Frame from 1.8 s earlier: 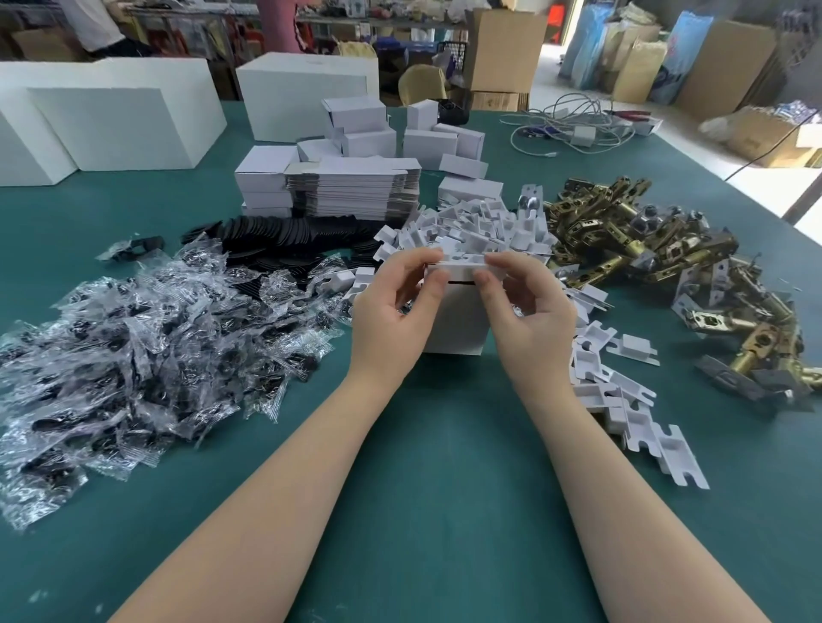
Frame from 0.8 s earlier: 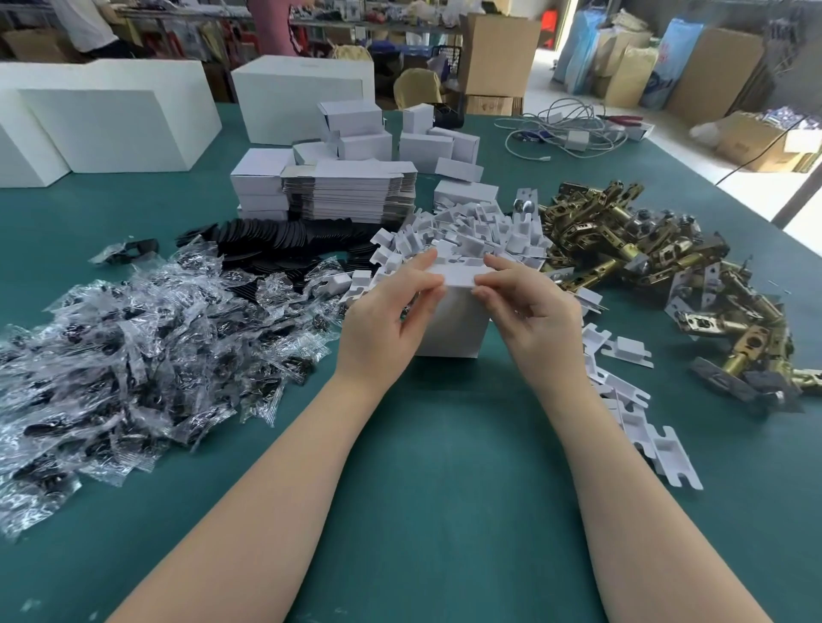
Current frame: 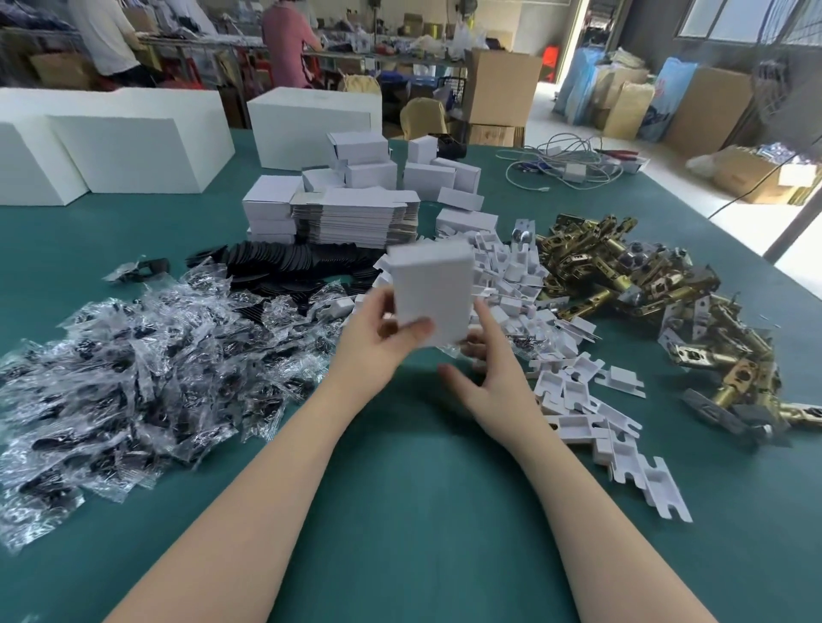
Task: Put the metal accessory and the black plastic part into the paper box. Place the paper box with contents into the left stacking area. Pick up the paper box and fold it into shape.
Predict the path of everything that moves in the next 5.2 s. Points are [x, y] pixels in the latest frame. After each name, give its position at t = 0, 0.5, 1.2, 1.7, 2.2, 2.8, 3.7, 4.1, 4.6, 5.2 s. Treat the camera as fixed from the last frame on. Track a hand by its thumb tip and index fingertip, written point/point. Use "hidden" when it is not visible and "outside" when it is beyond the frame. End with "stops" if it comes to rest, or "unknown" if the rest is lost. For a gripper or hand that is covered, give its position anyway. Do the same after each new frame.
small white paper box: [432, 292] [242, 141] [278, 174] [270, 177] stops
small white paper box: [358, 197] [358, 197] [358, 197] [358, 197] [364, 193] [371, 147] [428, 283] [429, 292] [438, 285] [450, 293]
left hand: [429, 323]/[416, 295] [231, 141]/[228, 147] [257, 181]/[264, 199] [228, 135]/[228, 117] [389, 231]/[394, 234] [340, 151]/[350, 161] [430, 311]/[447, 304] [431, 326]/[447, 308] [431, 325]/[433, 301] [437, 341]/[446, 308]
right hand: [443, 368]/[466, 301] [432, 366]/[441, 319] [429, 372]/[431, 328] [430, 372]/[431, 331] [430, 372]/[424, 358] [429, 367]/[423, 356] [431, 352]/[427, 308] [443, 342]/[462, 301] [443, 340]/[479, 296] [475, 340]/[487, 299]

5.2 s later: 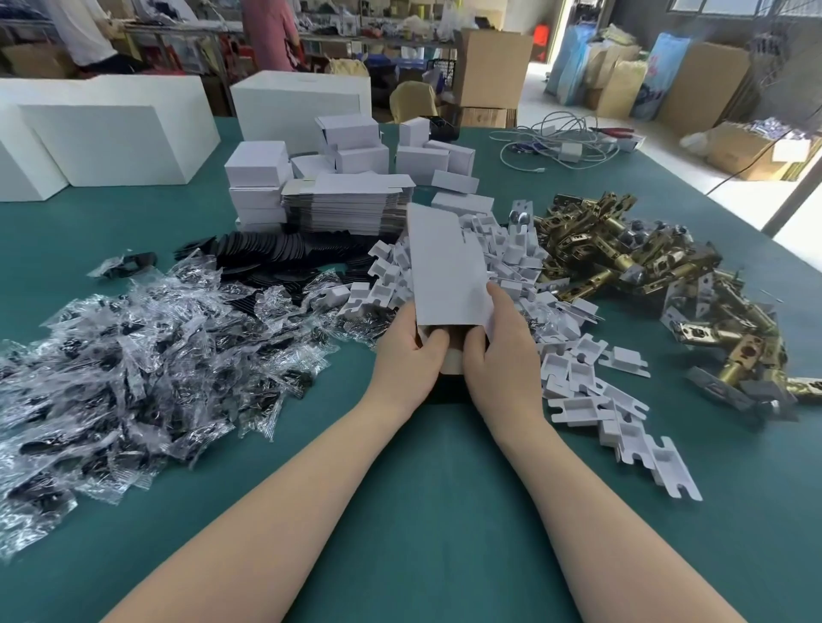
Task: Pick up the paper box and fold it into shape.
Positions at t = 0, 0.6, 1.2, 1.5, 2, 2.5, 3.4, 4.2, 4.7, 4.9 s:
small white paper box: [448, 277] [461, 283] [426, 289] [448, 294] [453, 304] [462, 328] [442, 328] [445, 318] [467, 314] [468, 307]
left hand: [437, 327]/[446, 292] [429, 341]/[416, 269] [404, 294]/[423, 297] [424, 300]/[427, 293] [432, 297]/[452, 303] [452, 323]/[453, 314] [405, 294]/[397, 333] [438, 312]/[401, 278] [439, 315]/[436, 265] [433, 319]/[440, 287]
right hand: [476, 325]/[487, 282] [489, 313]/[480, 282] [451, 339]/[452, 289] [476, 298]/[469, 293] [477, 300]/[459, 307] [499, 292]/[494, 338] [481, 309]/[484, 351] [478, 308]/[471, 284] [504, 298]/[485, 290] [506, 298]/[487, 273]

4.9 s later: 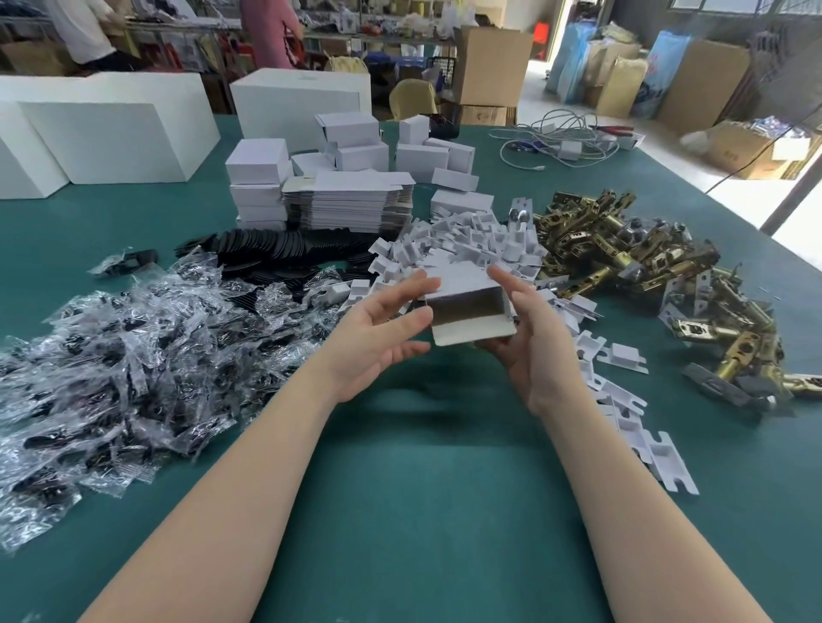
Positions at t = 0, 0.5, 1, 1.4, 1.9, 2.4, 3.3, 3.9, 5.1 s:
small white paper box: [467, 304] [448, 312] [451, 312] [438, 298] [453, 291] [456, 302] [453, 283] [454, 276] [443, 265]
left hand: [432, 316]/[440, 283] [429, 317]/[428, 293] [436, 317]/[432, 300] [418, 296]/[410, 277] [436, 320]/[448, 314] [438, 307]/[444, 303] [434, 309]/[438, 287] [464, 327]/[459, 288] [440, 323]/[428, 267]
right hand: [505, 295]/[486, 270] [464, 328]/[469, 302] [471, 305]/[476, 293] [466, 325]/[470, 316] [479, 307]/[473, 307] [479, 300]/[480, 302] [475, 311]/[482, 280] [500, 295]/[507, 286] [484, 298]/[479, 269]

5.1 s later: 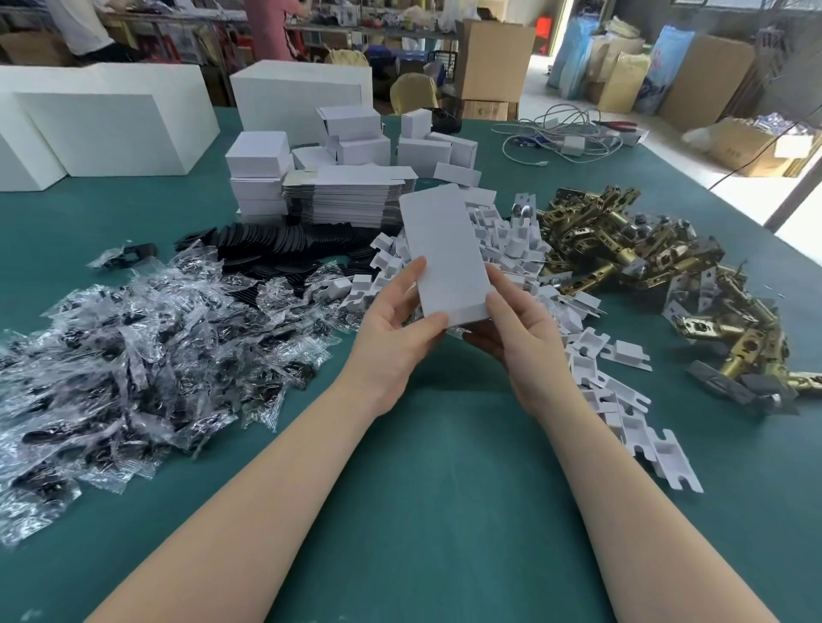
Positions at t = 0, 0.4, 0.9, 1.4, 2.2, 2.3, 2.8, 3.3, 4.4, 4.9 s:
small white paper box: [447, 259] [447, 263] [448, 267] [446, 263] [427, 322] [428, 321] [434, 318] [437, 313] [436, 313] [424, 296]
left hand: [444, 318]/[432, 262] [442, 328]/[432, 264] [442, 326]/[433, 267] [468, 315]/[444, 277] [456, 358]/[440, 274] [456, 355]/[437, 272] [454, 349]/[446, 264] [451, 347]/[455, 278] [457, 342]/[458, 275] [446, 323]/[430, 249]
right hand: [488, 294]/[484, 264] [487, 299]/[480, 268] [486, 299]/[486, 264] [481, 298]/[500, 286] [481, 307]/[469, 297] [479, 306]/[471, 296] [467, 309]/[458, 311] [493, 290]/[498, 264] [468, 302]/[467, 290] [471, 302]/[470, 288]

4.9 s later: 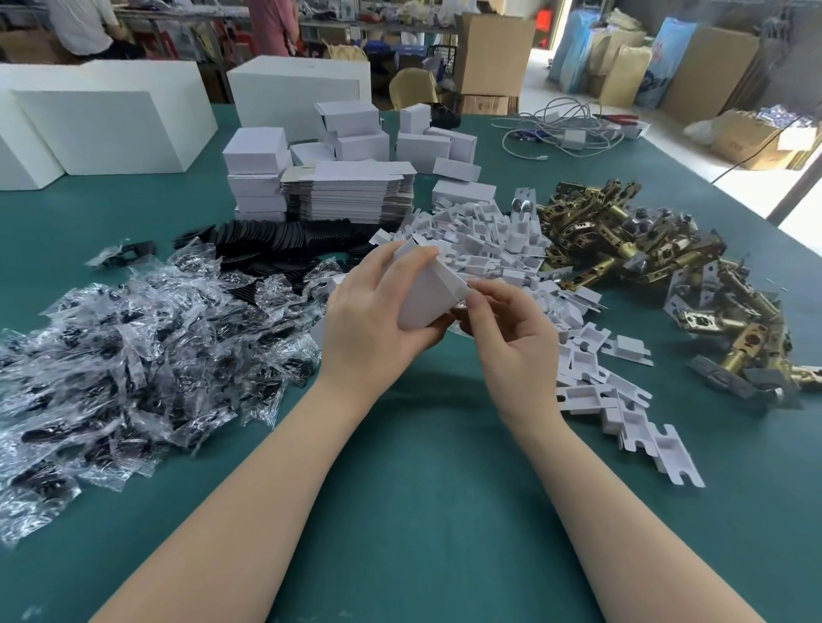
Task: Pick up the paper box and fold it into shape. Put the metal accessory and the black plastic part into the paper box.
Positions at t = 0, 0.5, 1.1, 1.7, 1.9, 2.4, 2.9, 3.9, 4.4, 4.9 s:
small white paper box: [424, 292] [425, 293] [428, 295] [428, 296] [432, 297] [443, 298] [466, 284] [441, 303] [439, 295] [444, 296]
left hand: [446, 319]/[429, 244] [450, 317]/[429, 245] [457, 322]/[437, 249] [454, 326]/[440, 252] [457, 330]/[442, 254] [457, 316]/[449, 253] [471, 339]/[410, 224] [446, 319]/[425, 288] [442, 315]/[417, 275] [443, 320]/[426, 283]
right hand: [471, 297]/[470, 283] [472, 299]/[467, 283] [473, 298]/[472, 288] [469, 301]/[470, 294] [473, 298]/[473, 294] [441, 317]/[454, 267] [509, 286]/[502, 298] [748, 321]/[789, 331] [732, 338]/[785, 355] [717, 324]/[760, 341]

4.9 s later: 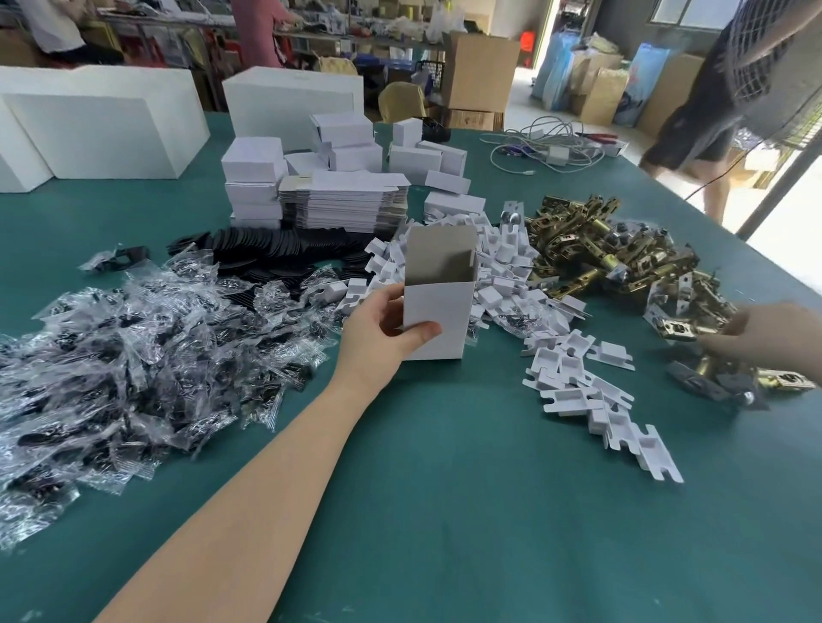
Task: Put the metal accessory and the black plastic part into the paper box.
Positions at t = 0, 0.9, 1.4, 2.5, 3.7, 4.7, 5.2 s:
brass door latch: [712, 358] [671, 321] [595, 210] hidden hidden hidden hidden
white plastic bracket: [575, 344] [575, 344] [575, 344] [575, 344] [561, 240] hidden hidden
left hand: [437, 327]/[420, 291] [436, 327]/[419, 290] [432, 320]/[421, 287] [429, 324]/[419, 291] [431, 324]/[415, 293] [434, 323]/[415, 293] [395, 291]/[399, 238]
right hand: [692, 333]/[730, 349] [670, 303]/[682, 301] [610, 180]/[607, 167] [446, 236]/[450, 241] [563, 231]/[574, 209] [453, 230]/[458, 223] [434, 331]/[448, 294]

